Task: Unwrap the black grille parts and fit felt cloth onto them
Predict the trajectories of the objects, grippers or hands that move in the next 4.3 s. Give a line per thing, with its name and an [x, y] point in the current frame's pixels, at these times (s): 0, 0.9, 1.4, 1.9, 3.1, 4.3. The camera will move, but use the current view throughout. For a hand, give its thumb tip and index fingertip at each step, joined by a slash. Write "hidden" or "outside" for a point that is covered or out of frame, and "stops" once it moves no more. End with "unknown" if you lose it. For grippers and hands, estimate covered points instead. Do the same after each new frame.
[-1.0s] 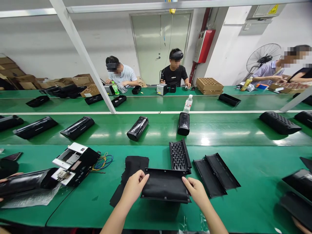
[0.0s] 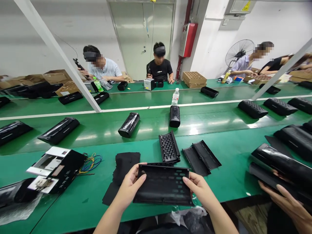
black plastic grille panel: [162, 185] [230, 190] [225, 185] [220, 179] stops
black felt cloth: [162, 185] [230, 190] [225, 185] [220, 179] stops
black felt cloth: hidden hidden hidden [119, 192] [141, 190] [148, 198]
left hand: [146, 175]/[145, 164] [149, 168]/[149, 165] [120, 183]/[114, 180] [118, 181]/[114, 179] [141, 184]/[142, 178] [147, 184]/[146, 169]
right hand: [184, 178]/[185, 183] [257, 189]/[257, 193] unknown

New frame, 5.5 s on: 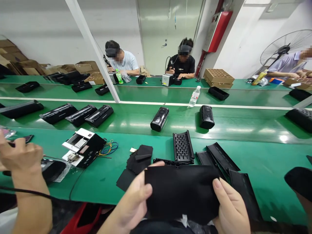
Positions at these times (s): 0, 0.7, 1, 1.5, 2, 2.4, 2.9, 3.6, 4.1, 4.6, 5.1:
black plastic grille panel: [171, 162] [171, 162] [171, 162] [171, 162] [171, 162] [171, 162] [171, 162] [171, 162] [171, 162] [177, 161] [181, 153]
black felt cloth: [181, 193] [181, 197] [176, 190] [165, 185] [204, 165] [196, 171] [179, 174] [177, 175] [171, 170] stops
left hand: [153, 183]/[159, 164] [147, 181]/[145, 189] [155, 180]/[155, 192] [160, 176]/[161, 186] [139, 152]/[141, 154] [154, 158]/[149, 150] [166, 167]/[165, 168] [160, 167]/[160, 163] [160, 166]/[158, 168] [158, 166]/[157, 166] [157, 160]/[154, 156]
right hand: [212, 184]/[203, 178] [222, 194]/[213, 190] [204, 183]/[202, 170] [175, 184]/[176, 189] [220, 166]/[217, 164] [209, 163]/[202, 160] [197, 167]/[187, 164] [194, 173]/[187, 170] [182, 169]/[186, 174] [183, 170]/[187, 171] [186, 167]/[193, 172]

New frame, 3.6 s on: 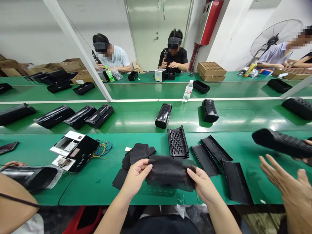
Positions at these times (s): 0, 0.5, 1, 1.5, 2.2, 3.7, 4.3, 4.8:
black plastic grille panel: [165, 179] [165, 179] [167, 162] [166, 158] [170, 166] [149, 162] [173, 165] [179, 167]
black felt cloth: [171, 172] [166, 167] [166, 168] [165, 166] [170, 172] [193, 169] [169, 171] [175, 171]
left hand: [153, 167]/[153, 162] [155, 164]/[153, 167] [153, 165]/[152, 164] [152, 159]/[149, 155] [149, 165]/[147, 157] [140, 159]/[143, 161] [151, 161]/[159, 165] [156, 166]/[156, 157]
right hand: [188, 169]/[181, 166] [177, 165]/[181, 170] [178, 165]/[183, 166] [181, 163]/[187, 168] [193, 170]/[190, 169] [201, 164]/[203, 172] [193, 160]/[190, 153] [195, 169]/[193, 165]

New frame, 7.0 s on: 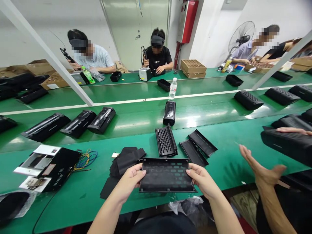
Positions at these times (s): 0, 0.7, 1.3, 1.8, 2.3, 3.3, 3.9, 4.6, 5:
black plastic grille panel: [166, 175] [218, 167] [220, 169] [221, 172] [221, 172] hidden hidden hidden hidden
black felt cloth: [166, 175] [218, 167] [220, 169] [221, 172] [221, 172] hidden hidden hidden hidden
black felt cloth: hidden hidden hidden hidden hidden [129, 163] [138, 157] [132, 161] [134, 165]
black felt cloth: [130, 159] [130, 159] [130, 159] [129, 159] [124, 162] [121, 165] [127, 161] hidden hidden
left hand: [148, 172]/[152, 167] [122, 168]/[119, 163] [121, 171]/[116, 168] [127, 165]/[125, 164] [122, 164]/[124, 160] [129, 154]/[130, 157] [134, 166]/[134, 162] [134, 159]/[137, 159] [136, 163]/[139, 165]
right hand: [187, 170]/[184, 170] [224, 180]/[222, 183] unknown

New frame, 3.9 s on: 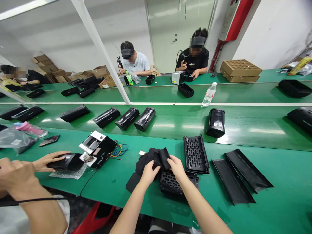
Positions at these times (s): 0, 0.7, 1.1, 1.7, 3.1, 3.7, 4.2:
black felt cloth: [164, 159] [160, 163] [162, 168] [196, 154] [190, 180] [187, 173] [182, 174]
left hand: [160, 167]/[160, 163] [162, 162]/[164, 162] [164, 166]/[166, 169] [150, 157]/[151, 159] [174, 171]/[170, 161] [168, 166]/[168, 164] [165, 172]/[166, 173]
right hand: [167, 159]/[164, 157] [163, 168]/[160, 158] [166, 171]/[164, 173] [213, 157]/[211, 158] [211, 177]/[207, 171] [210, 173]/[206, 172] [195, 188]/[191, 187]

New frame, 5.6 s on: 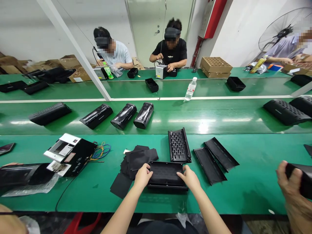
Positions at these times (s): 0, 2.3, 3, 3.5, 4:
black plastic grille panel: [167, 175] hidden [245, 196] stops
black felt cloth: [167, 174] hidden [245, 196] stops
black felt cloth: hidden hidden hidden [134, 167] [150, 171]
left hand: [151, 172]/[151, 169] [134, 164]/[131, 159] [132, 167]/[128, 162] [134, 164]/[134, 164] [154, 171]/[149, 170]

